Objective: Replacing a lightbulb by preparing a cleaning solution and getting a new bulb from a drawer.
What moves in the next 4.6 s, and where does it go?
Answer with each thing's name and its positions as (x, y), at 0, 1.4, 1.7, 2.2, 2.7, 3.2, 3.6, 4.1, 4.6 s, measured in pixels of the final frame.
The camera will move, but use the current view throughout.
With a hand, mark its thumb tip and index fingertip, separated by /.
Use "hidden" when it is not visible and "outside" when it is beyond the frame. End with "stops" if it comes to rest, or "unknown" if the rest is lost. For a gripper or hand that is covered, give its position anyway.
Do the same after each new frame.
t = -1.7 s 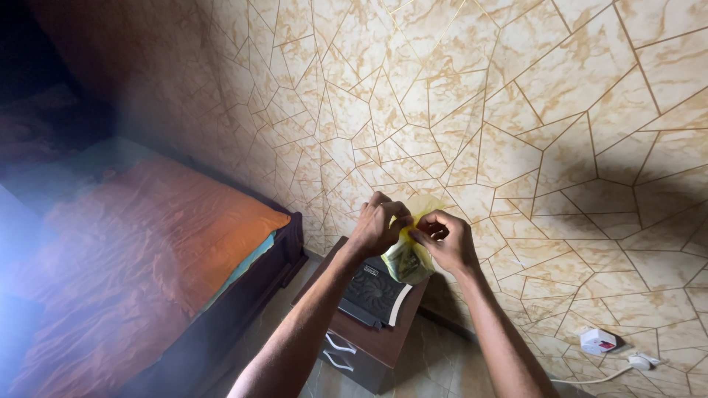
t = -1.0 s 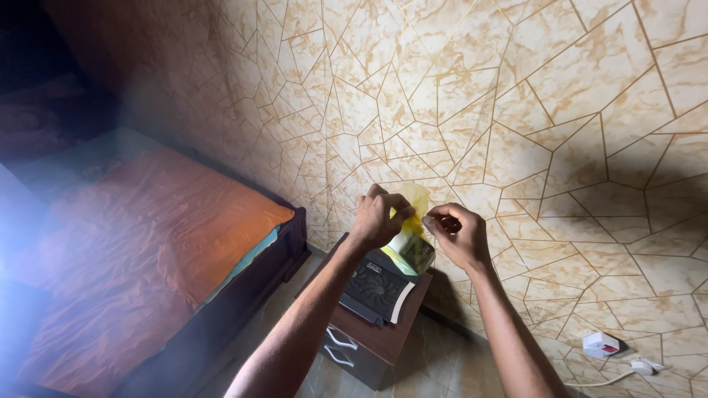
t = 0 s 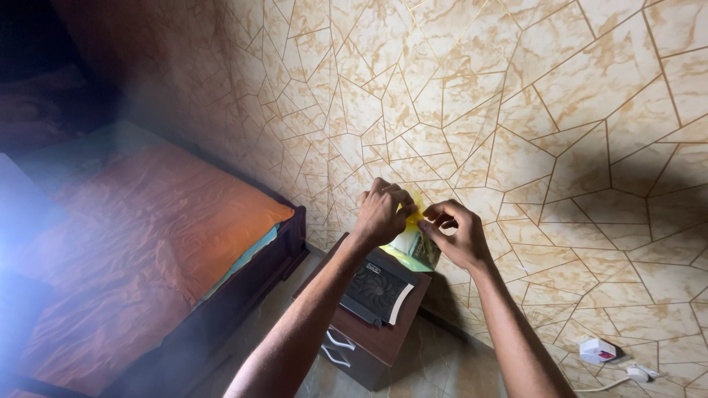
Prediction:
yellow plastic bag with small boxes: (412, 240) (413, 233) (414, 230) (411, 230) (411, 231) (410, 229) (411, 230) (413, 224) (421, 224)
left hand: (414, 209)/(408, 208) (415, 202)/(410, 198) (417, 203)/(412, 198) (415, 200)/(410, 196) (416, 201)/(411, 199) (412, 198)/(410, 196) (412, 199)/(409, 199) (405, 194)/(404, 193) (410, 197)/(410, 197)
right hand: (421, 225)/(425, 217) (431, 228)/(424, 221) (421, 214)/(428, 210) (425, 219)/(425, 214) (417, 216)/(420, 214) (424, 222)/(423, 216) (429, 218)/(425, 215) (470, 188)/(448, 190) (447, 201)/(462, 187)

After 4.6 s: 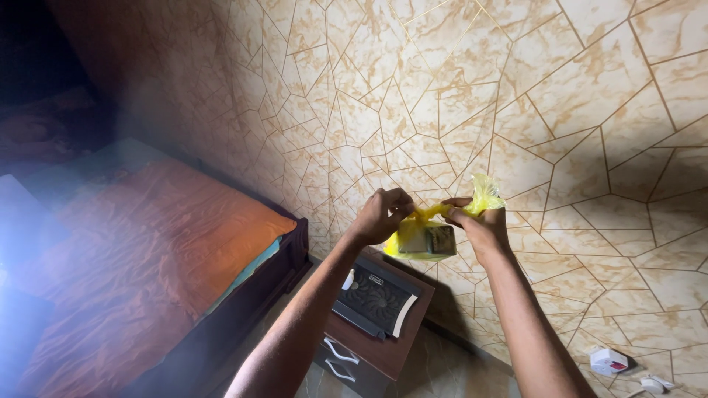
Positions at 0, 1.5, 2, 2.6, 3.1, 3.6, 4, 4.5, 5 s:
yellow plastic bag with small boxes: (423, 233) (418, 230) (410, 234) (412, 233) (410, 234) (412, 225) (410, 221) (412, 223) (418, 228)
left hand: (411, 206)/(411, 207) (401, 205)/(416, 203) (404, 197)/(421, 190) (408, 205)/(419, 185) (415, 208)/(414, 184) (420, 191)/(419, 172) (421, 180)/(417, 177) (424, 174)/(425, 171) (422, 175)/(421, 172)
right hand: (448, 210)/(463, 197) (453, 203)/(460, 190) (447, 206)/(429, 198) (431, 216)/(426, 202) (429, 208)/(428, 200) (442, 168)/(445, 172) (443, 170)/(445, 160) (434, 205)/(418, 164) (434, 195)/(424, 168)

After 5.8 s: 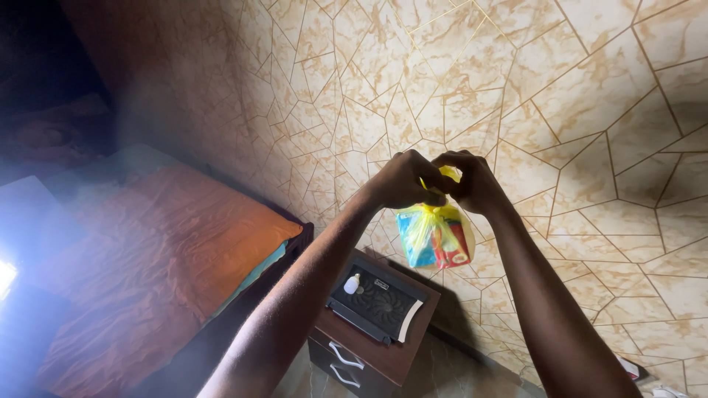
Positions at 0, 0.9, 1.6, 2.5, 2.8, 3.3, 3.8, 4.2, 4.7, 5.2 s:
yellow plastic bag with small boxes: (435, 229) (425, 214) (417, 209) (428, 207) (430, 204) (438, 203) (443, 203) (443, 192) (439, 188) (433, 181)
left hand: (442, 198)/(451, 184) (431, 191)/(435, 175) (428, 175)/(416, 124) (424, 171)/(415, 109) (422, 148)/(413, 140) (403, 150)/(411, 126) (393, 134)/(422, 110) (390, 137)/(415, 106) (398, 132)/(392, 136) (372, 140)/(417, 72)
right hand: (437, 180)/(434, 170) (446, 142)/(442, 136) (429, 172)/(445, 167) (430, 187)/(433, 179) (433, 189)/(435, 182) (443, 192)/(443, 185) (450, 195)/(451, 190) (454, 198)/(456, 197) (453, 201)/(455, 197) (452, 204)/(454, 204)

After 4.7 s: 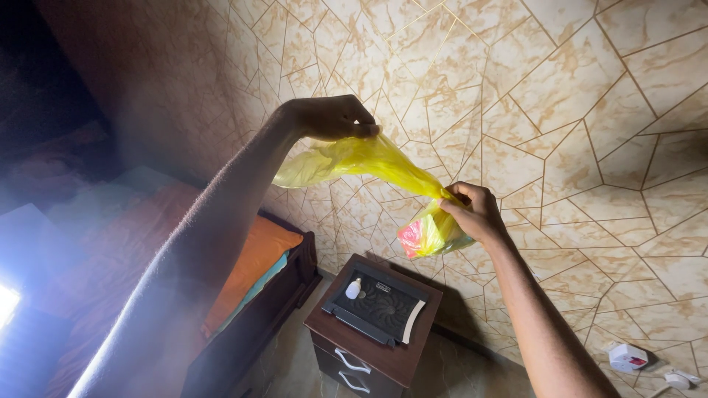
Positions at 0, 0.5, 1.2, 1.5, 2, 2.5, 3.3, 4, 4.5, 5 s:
yellow plastic bag with small boxes: (424, 190) (420, 183) (406, 174) (411, 168) (403, 171) (394, 175) (422, 184) (419, 210) (405, 226) (371, 241)
left hand: (377, 137)/(373, 141) (346, 148)/(387, 79) (356, 100)/(367, 84) (328, 54)/(348, 39) (366, 88)/(343, 78) (356, 53)/(337, 55) (352, 166)/(360, 154) (385, 145)/(395, 139) (401, 154)/(407, 148) (413, 192)/(413, 182)
right hand: (441, 201)/(442, 198) (441, 205)/(442, 205) (438, 210)/(438, 209) (433, 208)/(435, 210) (434, 212)/(435, 214) (430, 220)/(428, 221) (437, 217)/(433, 217) (432, 260)/(430, 250) (431, 271)/(429, 249) (431, 171)/(418, 188)

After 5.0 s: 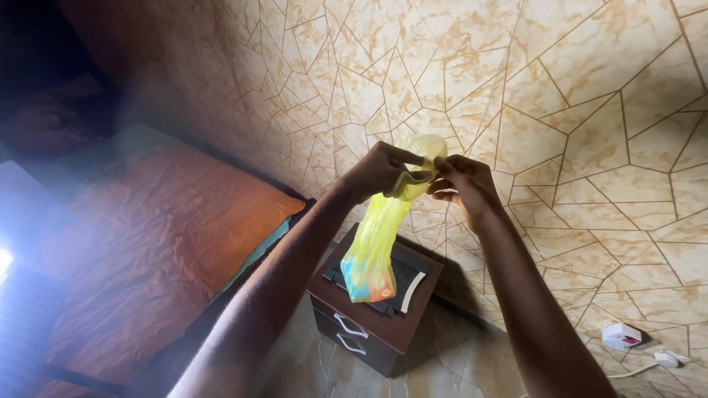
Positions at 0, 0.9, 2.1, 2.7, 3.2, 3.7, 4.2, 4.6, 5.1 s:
yellow plastic bag with small boxes: (381, 227) (413, 240) (417, 236) (411, 241) (423, 259) (401, 244) (396, 247) (400, 245) (418, 246)
left hand: (428, 176)/(428, 165) (396, 220)/(395, 222) (380, 188)/(382, 197) (371, 188)/(378, 193) (374, 213)/(378, 230) (369, 211)/(361, 230) (356, 180)/(365, 197) (371, 232)/(358, 201) (351, 250)/(352, 227)
right hand: (447, 153)/(432, 171) (470, 171)/(460, 174) (465, 208)/(468, 199) (454, 217)/(445, 216) (478, 205)/(475, 209) (454, 241)/(456, 219) (450, 248)/(449, 208) (462, 222)/(453, 224) (478, 208)/(467, 203)

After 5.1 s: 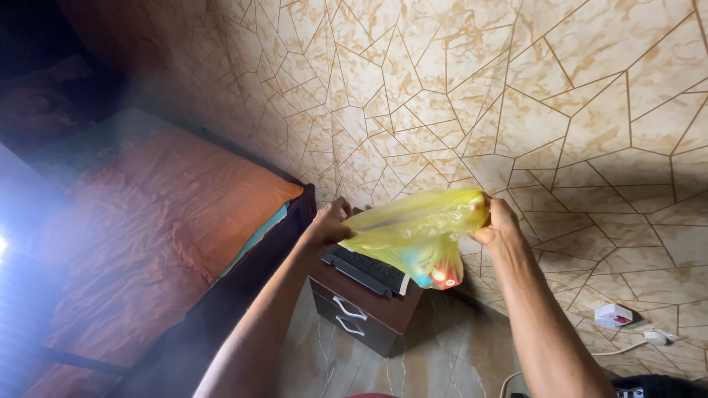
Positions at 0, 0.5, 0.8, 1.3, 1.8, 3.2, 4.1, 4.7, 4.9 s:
yellow plastic bag with small boxes: (418, 233) (419, 233) (407, 230) (413, 239) (406, 233) (426, 281) (411, 281) (396, 275) (388, 269)
left hand: (351, 238)/(351, 214) (340, 215)/(349, 214) (337, 201)/(354, 197) (348, 233)/(340, 203) (352, 188)/(349, 188) (402, 228)/(393, 197) (393, 247)/(388, 226) (388, 233)/(392, 233) (380, 230)/(383, 230)
right hand: (479, 195)/(468, 191) (486, 207)/(485, 197) (478, 213)/(479, 203) (487, 207)/(487, 199) (489, 220)/(486, 223) (449, 207)/(450, 205) (437, 219)/(434, 223) (438, 246)/(440, 243) (427, 235)/(426, 236)

